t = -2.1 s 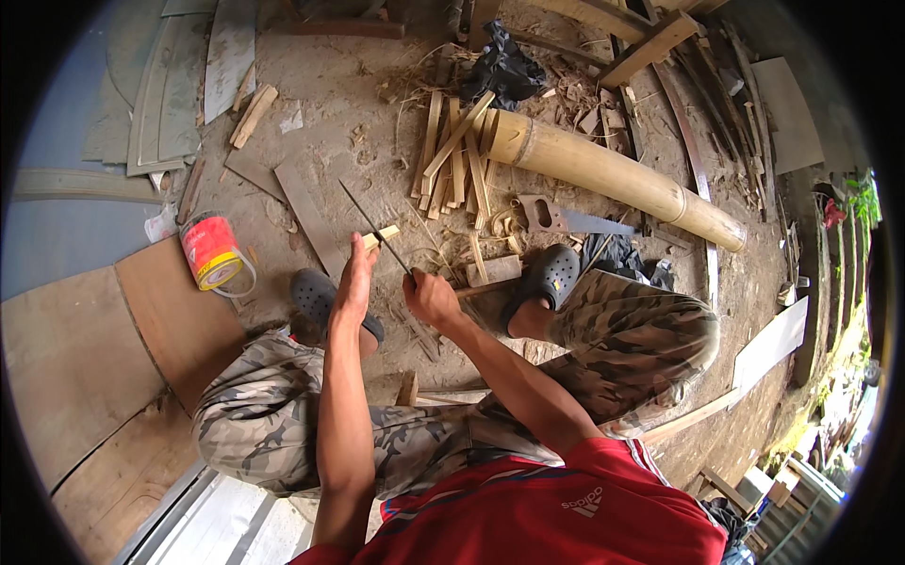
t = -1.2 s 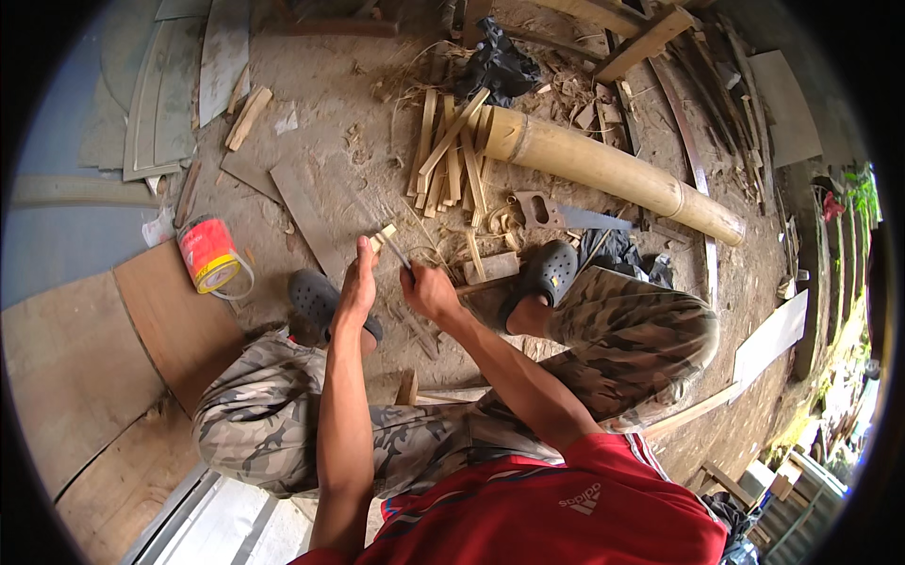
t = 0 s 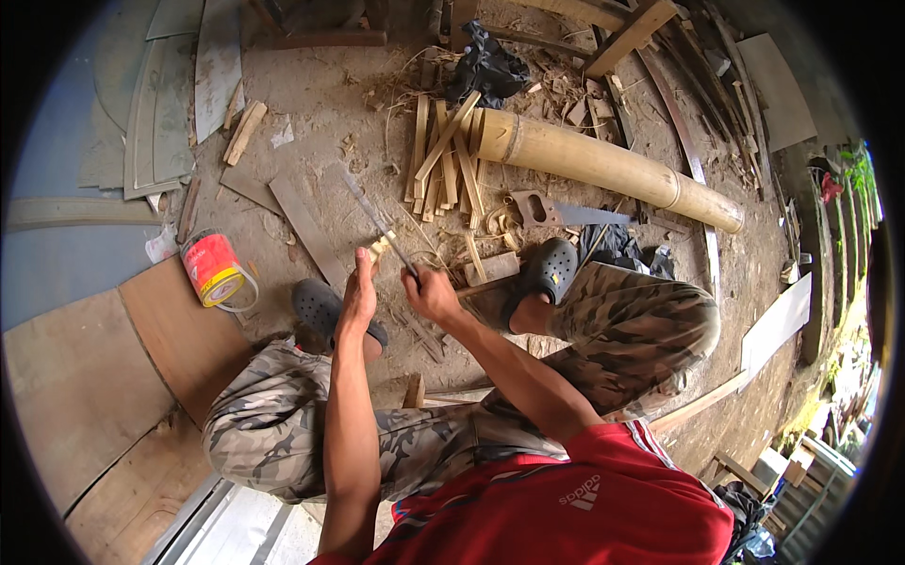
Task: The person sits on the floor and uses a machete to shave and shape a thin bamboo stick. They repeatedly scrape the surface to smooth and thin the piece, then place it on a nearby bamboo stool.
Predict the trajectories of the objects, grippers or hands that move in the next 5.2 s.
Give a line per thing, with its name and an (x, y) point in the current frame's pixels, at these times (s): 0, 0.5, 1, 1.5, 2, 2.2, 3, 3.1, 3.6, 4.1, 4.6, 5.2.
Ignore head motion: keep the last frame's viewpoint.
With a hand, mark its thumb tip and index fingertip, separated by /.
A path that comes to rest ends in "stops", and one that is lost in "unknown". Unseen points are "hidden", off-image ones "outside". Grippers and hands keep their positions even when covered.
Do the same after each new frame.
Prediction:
machete: (383, 230) (378, 244) (380, 232) (378, 237) (376, 243) (378, 236) (388, 226) (382, 203) (386, 231) (373, 241) (372, 225) (384, 236)
thin bamboo stick: (375, 250) (371, 249) (370, 254) (373, 251) (371, 250) (370, 242) (378, 234) (373, 234) (380, 234) (365, 245) (364, 233) (364, 246)
left hand: (353, 254)/(366, 252) (341, 254)/(359, 253) (350, 253)/(361, 250) (350, 249)/(360, 253) (351, 247)/(359, 250) (348, 238)/(356, 244) (361, 216)/(370, 236) (352, 219)/(364, 231) (366, 222)/(370, 235) (341, 233)/(358, 243) (337, 223)/(356, 231) (348, 238)/(363, 245)
right hand: (405, 275)/(410, 278) (402, 279)/(410, 287) (404, 270)/(410, 276) (401, 276)/(409, 284) (405, 277)/(415, 285) (402, 273)/(412, 281) (405, 266)/(413, 275) (400, 257)/(404, 266) (403, 269)/(413, 281) (413, 269)/(421, 269) (406, 251)/(415, 258) (402, 269)/(410, 284)

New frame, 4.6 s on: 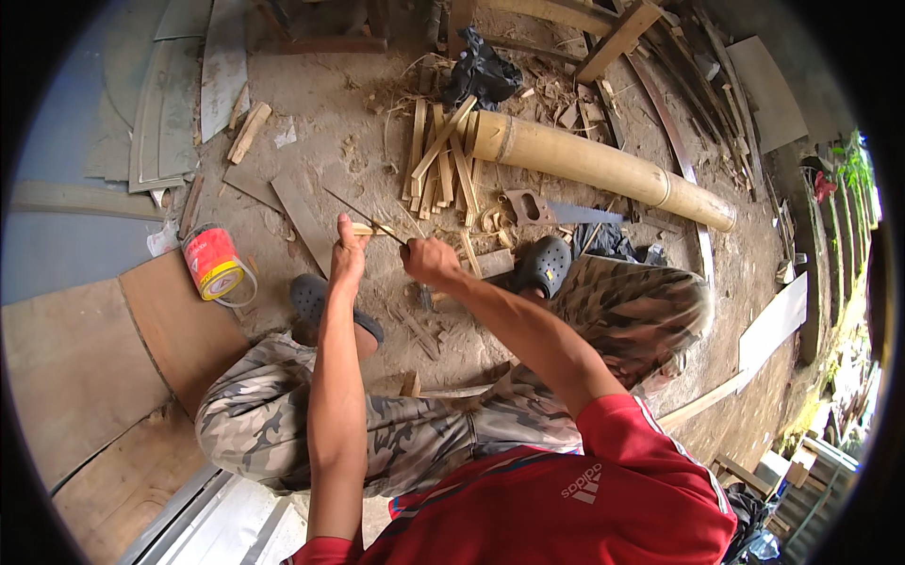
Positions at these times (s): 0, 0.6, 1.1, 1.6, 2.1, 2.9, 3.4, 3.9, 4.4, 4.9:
machete: (372, 222) (383, 232) (383, 236) (378, 235) (379, 243) (353, 255) (380, 242) (388, 249) (359, 233) (381, 254)
thin bamboo stick: (363, 229) (364, 240) (369, 243) (364, 244) (361, 244) (361, 246) (362, 250) (359, 244) (355, 244) (350, 250)
left hand: (339, 217)/(356, 228) (349, 230)/(363, 242) (359, 230)/(369, 243) (345, 235)/(360, 247) (335, 238)/(358, 246) (336, 245)/(356, 251) (339, 246)/(359, 252) (332, 237)/(354, 243) (330, 237)/(353, 242) (316, 246)/(345, 249)
right hand: (404, 247)/(413, 254) (400, 264)/(408, 280) (399, 265)/(408, 282) (398, 273)/(409, 279) (399, 274)/(409, 280) (394, 284)/(402, 290) (405, 282)/(411, 288) (410, 289)/(411, 297) (398, 273)/(400, 280) (406, 293)/(407, 294)

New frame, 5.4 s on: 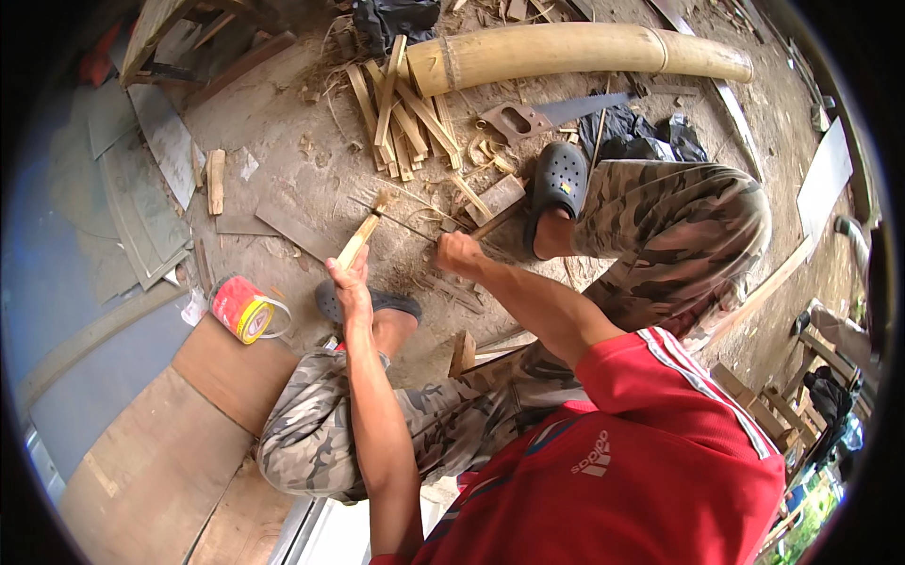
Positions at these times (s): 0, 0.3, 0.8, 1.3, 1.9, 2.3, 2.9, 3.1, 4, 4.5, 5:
machete: (400, 225) (403, 228) (375, 256) (407, 222) (373, 217) (365, 218) (369, 221) (369, 221) (367, 205) (370, 214) (362, 222)
left hand: (316, 266)/(348, 248) (313, 262)/(346, 245) (313, 269)/(347, 249) (322, 266)/(352, 252) (324, 235)/(354, 229) (320, 241)/(351, 233) (311, 241)/(333, 227) (294, 253)/(323, 252) (294, 236)/(328, 245) (284, 252)/(318, 257) (280, 256)/(314, 259)
right hand: (432, 255)/(439, 258) (438, 256)/(446, 256) (431, 258)/(439, 261) (446, 252)/(456, 248) (403, 241)/(414, 241) (400, 245)/(415, 247) (408, 247)/(418, 250) (408, 249)/(418, 251) (402, 236)/(412, 239) (404, 243)/(412, 249) (403, 247)/(413, 247)

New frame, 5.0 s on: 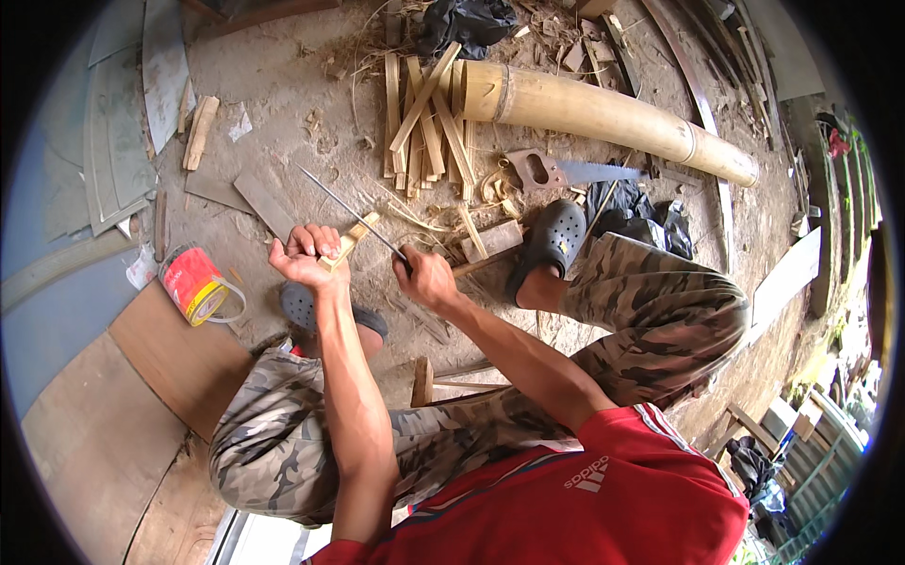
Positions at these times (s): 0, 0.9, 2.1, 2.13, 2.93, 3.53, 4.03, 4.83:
machete: (361, 220) (369, 229) (371, 218) (371, 219) (373, 221) (351, 227) (379, 233) (391, 232)
thin bamboo stick: (346, 243) (350, 244) (338, 210) (341, 211) (351, 235) stops
left hand: (270, 236)/(308, 251) (269, 242)/(305, 258) (276, 180)/(307, 189) (275, 184)/(306, 193) (278, 223)/(313, 236) (276, 226)/(309, 240) (268, 227)/(300, 243) (275, 224)/(304, 243)
right hand: (397, 260)/(405, 262) (406, 265)/(414, 265) (401, 257)/(414, 264) (401, 261)/(414, 268) (396, 261)/(406, 269) (398, 271)/(404, 273) (406, 263)/(411, 267) (419, 272)/(425, 279)

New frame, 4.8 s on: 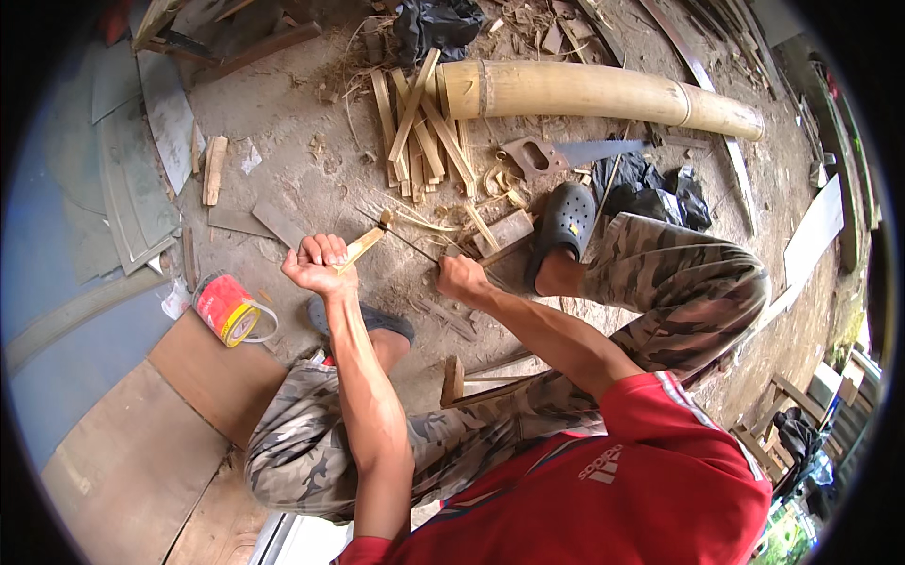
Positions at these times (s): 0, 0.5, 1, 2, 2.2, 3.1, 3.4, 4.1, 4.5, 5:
machete: (403, 240) (407, 241) (413, 252) (386, 246) (365, 261) (351, 249) (368, 220) (371, 224) (363, 227) (360, 249)
left hand: (286, 248)/(315, 262) (288, 252)/(319, 266) (291, 249)/(321, 266) (289, 266)/(316, 281) (285, 272)/(312, 285) (291, 267)/(319, 281) (289, 265)/(318, 279) (290, 265)/(319, 278) (299, 255)/(329, 271) (297, 257)/(326, 272)
right hand: (435, 275)/(443, 281) (438, 275)/(443, 276) (445, 273)/(451, 273) (419, 275)/(426, 279) (412, 279)/(421, 280) (394, 276)/(408, 281) (397, 266)/(409, 270) (405, 261)/(415, 265) (398, 266)/(406, 273) (404, 276)/(416, 279)

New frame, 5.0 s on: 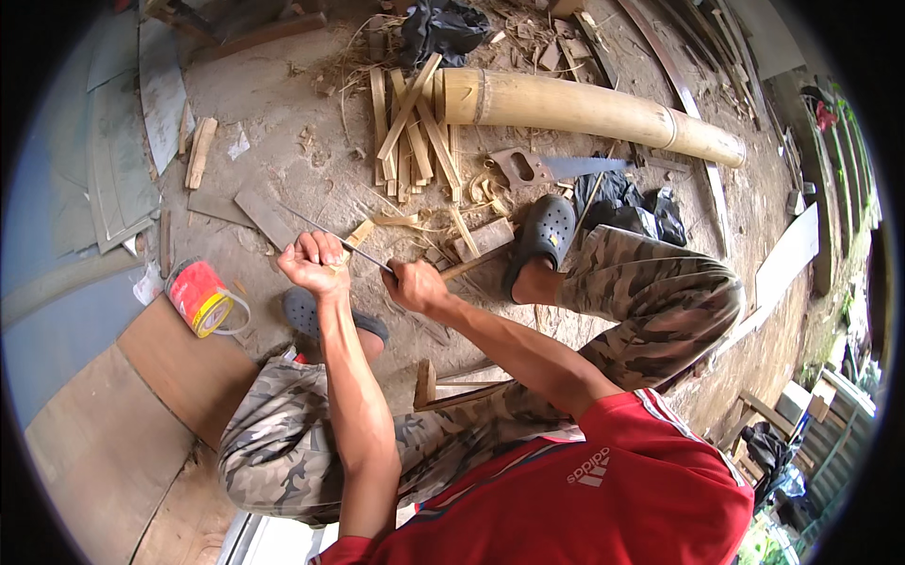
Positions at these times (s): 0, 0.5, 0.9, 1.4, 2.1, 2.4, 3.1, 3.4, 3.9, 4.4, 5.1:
machete: (344, 243) (352, 246) (353, 248) (356, 247) (369, 233) (358, 238) (344, 250) (380, 249) (385, 257) (395, 254) (381, 248)
thin bamboo stick: (352, 240) (338, 250) (328, 255) (338, 252) (345, 238) (344, 243) (343, 241) (341, 242) (334, 250) (342, 241) (338, 253)
left hand: (284, 243)/(311, 261) (265, 257)/(290, 270) (262, 246)/(288, 253) (319, 260)/(327, 264) (326, 241)/(337, 252) (328, 248)/(337, 257) (315, 252)/(330, 261) (316, 249)/(329, 257) (313, 257)/(323, 262) (318, 249)/(324, 257) (312, 260)/(320, 263)
right hand: (386, 273)/(397, 278) (398, 276)/(407, 285) (400, 271)/(411, 278) (401, 275)/(411, 281) (402, 263)/(408, 265) (389, 266)/(398, 272) (395, 271)/(404, 275) (412, 273)/(419, 273) (416, 282)/(421, 283) (429, 279)/(434, 281) (412, 275)/(416, 284)

